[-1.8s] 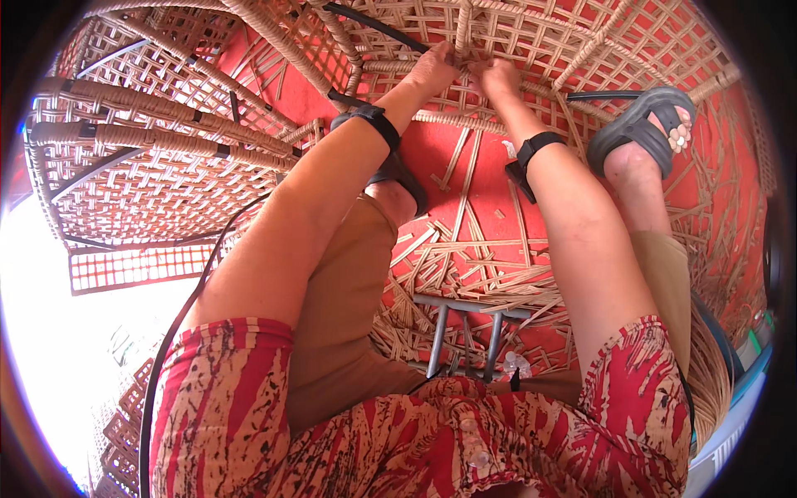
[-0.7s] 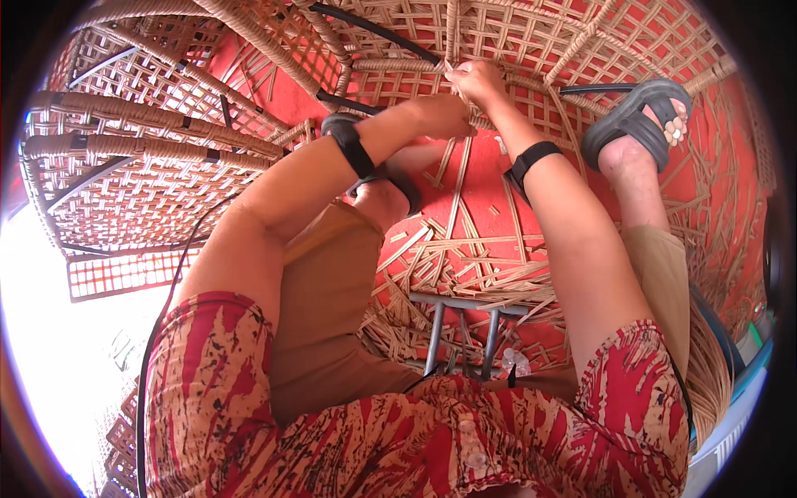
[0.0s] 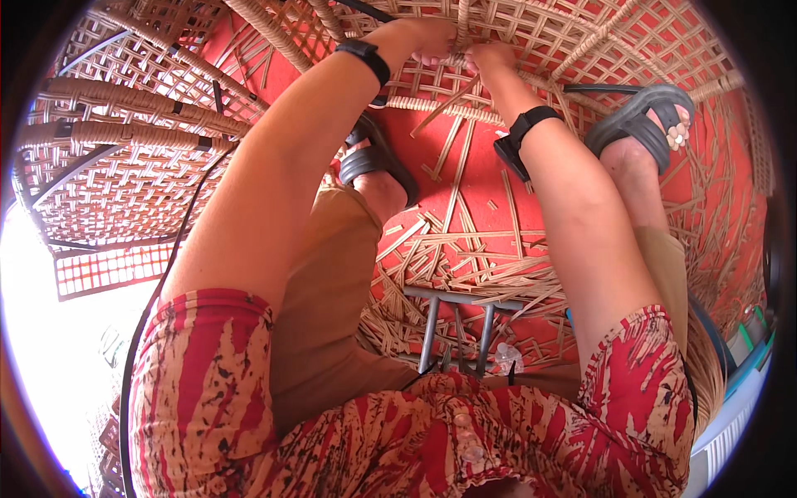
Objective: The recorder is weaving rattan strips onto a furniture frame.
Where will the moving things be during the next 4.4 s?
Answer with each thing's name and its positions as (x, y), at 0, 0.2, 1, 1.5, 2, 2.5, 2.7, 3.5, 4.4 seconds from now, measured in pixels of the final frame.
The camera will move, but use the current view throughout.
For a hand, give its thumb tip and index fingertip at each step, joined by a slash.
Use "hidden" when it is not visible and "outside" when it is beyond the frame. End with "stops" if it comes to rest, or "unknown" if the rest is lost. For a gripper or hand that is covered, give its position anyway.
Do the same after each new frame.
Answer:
woven rattan furniture frame: (523, 45) (523, 43) (519, 48) (524, 48) (526, 44) (531, 39) (533, 39) outside outside
tan rattan strip: (446, 105) (466, 98) (456, 68) (462, 52) (481, 67) (497, 84) (500, 85) hidden hidden
left hand: (444, 54)/(447, 54) (437, 51)/(442, 52) (464, 105)/(450, 102) (455, 57)/(446, 48) (444, 53)/(450, 50) (443, 52)/(450, 48) (447, 53)/(451, 47) (455, 92)/(448, 89) (468, 59)/(463, 56)
right hand: (467, 45)/(468, 52) (466, 42)/(465, 50) (453, 68)/(457, 72) (472, 57)/(480, 56) (472, 44)/(469, 52) (480, 48)/(472, 54) (486, 55)/(479, 65) (749, 262)/(748, 221) (513, 107)/(517, 63)

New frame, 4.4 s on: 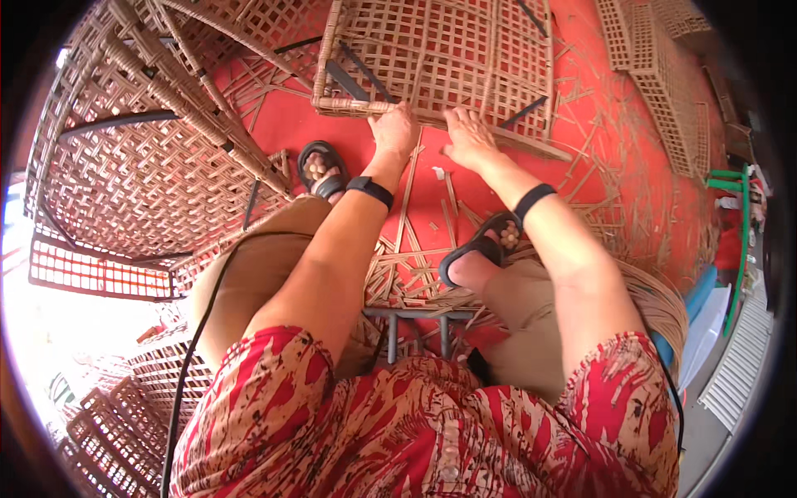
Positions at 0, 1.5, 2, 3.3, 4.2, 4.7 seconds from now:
woven rattan furniture frame: (438, 60) (374, 196) (338, 214) (388, 216) (452, 214) (467, 228)
tan rattan strip: hidden hidden (473, 166) hidden hidden (700, 80)
right hand: (445, 147)/(448, 115) outside outside (630, 3)/outside (673, 61)/(654, 37) (708, 86)/(696, 49)

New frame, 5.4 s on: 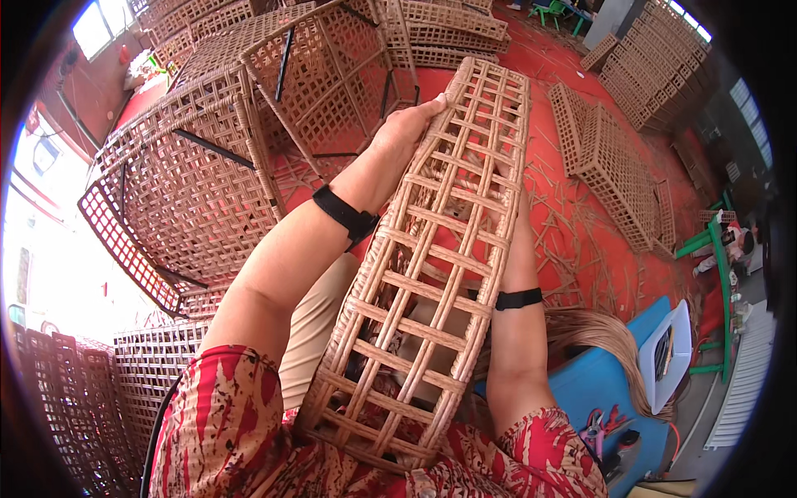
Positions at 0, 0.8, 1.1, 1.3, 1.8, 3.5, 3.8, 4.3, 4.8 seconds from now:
tan rattan strip: hidden hidden hidden hidden (446, 104) (438, 96) (439, 96) (430, 78) (412, 59)
left hand: (437, 99)/(452, 115) (442, 98)/(459, 114) (430, 93)/(447, 116) (436, 91)/(421, 110) (443, 102)/(427, 104) (436, 88)/(444, 81) (438, 85)/(446, 82) (413, 15)/(418, 10) (389, 3)/outside
right hand: (513, 162)/(496, 159) (504, 172)/(484, 171) (510, 179)/(488, 178) (505, 175)/(483, 173) (494, 166)/(472, 165) (502, 159)/(475, 157) (504, 162)/(477, 160) (504, 158)/(475, 155) (515, 168)/(490, 167)

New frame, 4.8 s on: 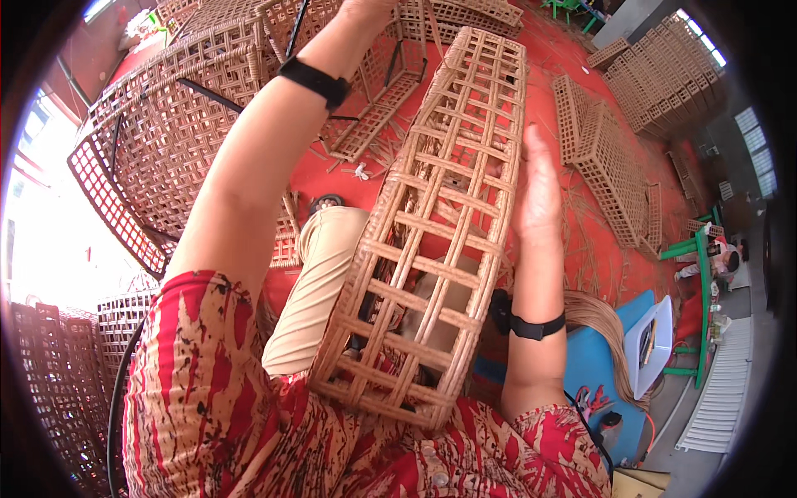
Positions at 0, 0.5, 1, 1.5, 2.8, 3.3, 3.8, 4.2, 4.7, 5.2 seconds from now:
woven rattan furniture frame: (430, 224) (452, 222) (458, 220) (429, 169) (394, 191) (394, 191) (391, 211) (392, 209) (391, 206) (412, 192)
tan rattan strip: (433, 27) (443, 39) (400, 22) (250, 24) (284, 269) (376, 297) (393, 309) (402, 304) (391, 312) (362, 304)
left hand: outside (443, 2)/(438, 4) (435, 13)/(445, 42) outside/(287, 12) (304, 240)/(321, 279) (297, 391)/(349, 364) (342, 248)/(371, 275) (340, 244)/(367, 262) (361, 253)/(382, 280) (360, 231)/(372, 242)
right hand: (525, 134)/(500, 131) (510, 198)/(501, 197) (507, 194)/(501, 206) (478, 126)/(481, 136) (451, 247)/(451, 233) (380, 269)/(368, 288) (378, 285)/(375, 300) (392, 291)/(387, 307) (381, 304)/(384, 309) (364, 317)/(363, 319)

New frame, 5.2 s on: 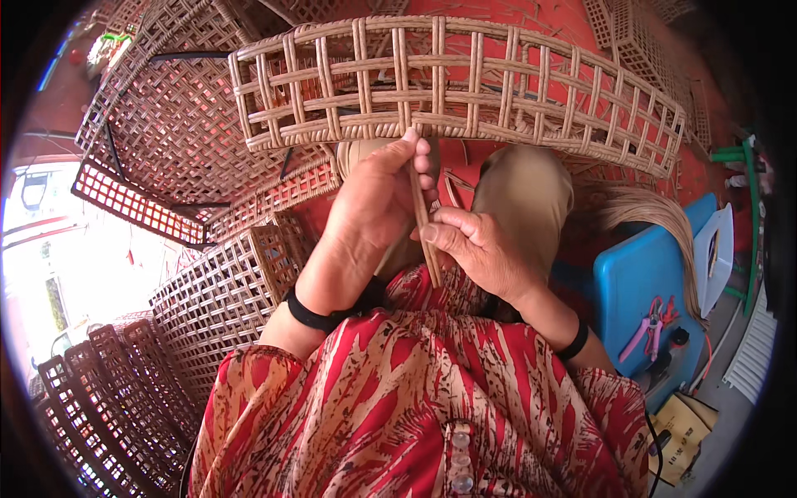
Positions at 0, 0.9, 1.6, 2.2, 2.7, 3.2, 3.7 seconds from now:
woven rattan furniture frame: (455, 85) (493, 71) (451, 74) (448, 70) (453, 70) stops
gray and red staple gun: (667, 354) (667, 354) (665, 354) (673, 252) (511, 177) (524, 176) (523, 177)
left hand: (404, 137)/(420, 146) (385, 128)/(397, 127) (415, 131)/(418, 150) (432, 132)/(438, 148) (456, 142)/(462, 160) (461, 145)/(466, 161) (457, 147)/(460, 165)
right hand: (427, 232)/(426, 233) (624, 270)/(636, 260) (663, 350)/(673, 350) (657, 288)/(673, 280) (536, 242)/(551, 205) (546, 242)/(561, 204) (547, 237)/(557, 200)

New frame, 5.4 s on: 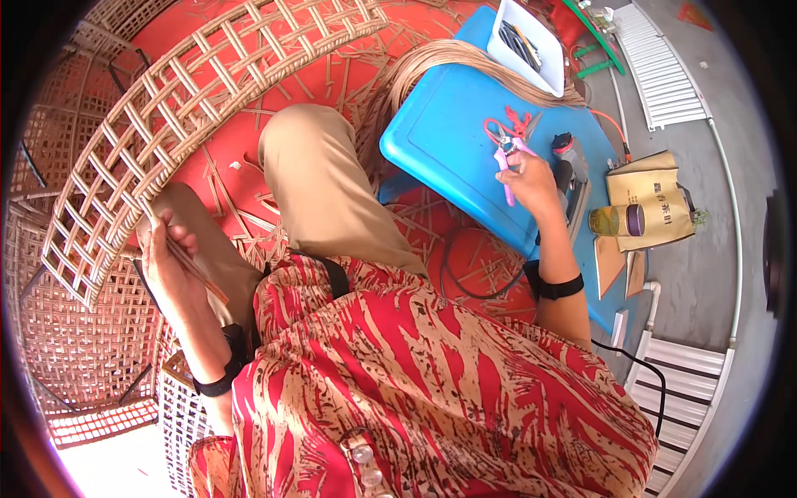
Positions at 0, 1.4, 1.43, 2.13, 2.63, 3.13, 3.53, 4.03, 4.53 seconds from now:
tan rattan strip: (187, 261) (162, 234) (164, 231) (171, 260) (171, 257) (109, 321) hidden hidden hidden
purple-handled snips: (509, 156) (175, 218) (179, 212) (182, 186) (175, 193) (215, 141) (490, 122) (497, 139) (481, 162)
left hand: (153, 220)/(167, 211) (172, 258)/(159, 243) (174, 254)/(168, 239) (157, 252)/(175, 231) (163, 254)/(182, 232) (123, 325)/(119, 320) (161, 226)/(132, 206) (154, 215)/(136, 201) (149, 222)/(132, 210)
right hand: (501, 171)/(507, 165) (218, 231)/(209, 179) (222, 225)/(205, 170) (233, 175)/(183, 139) (221, 182)/(175, 151) (260, 154)/(235, 89) (472, 142)/(514, 106) (478, 148)/(516, 127) (460, 123)/(496, 92)

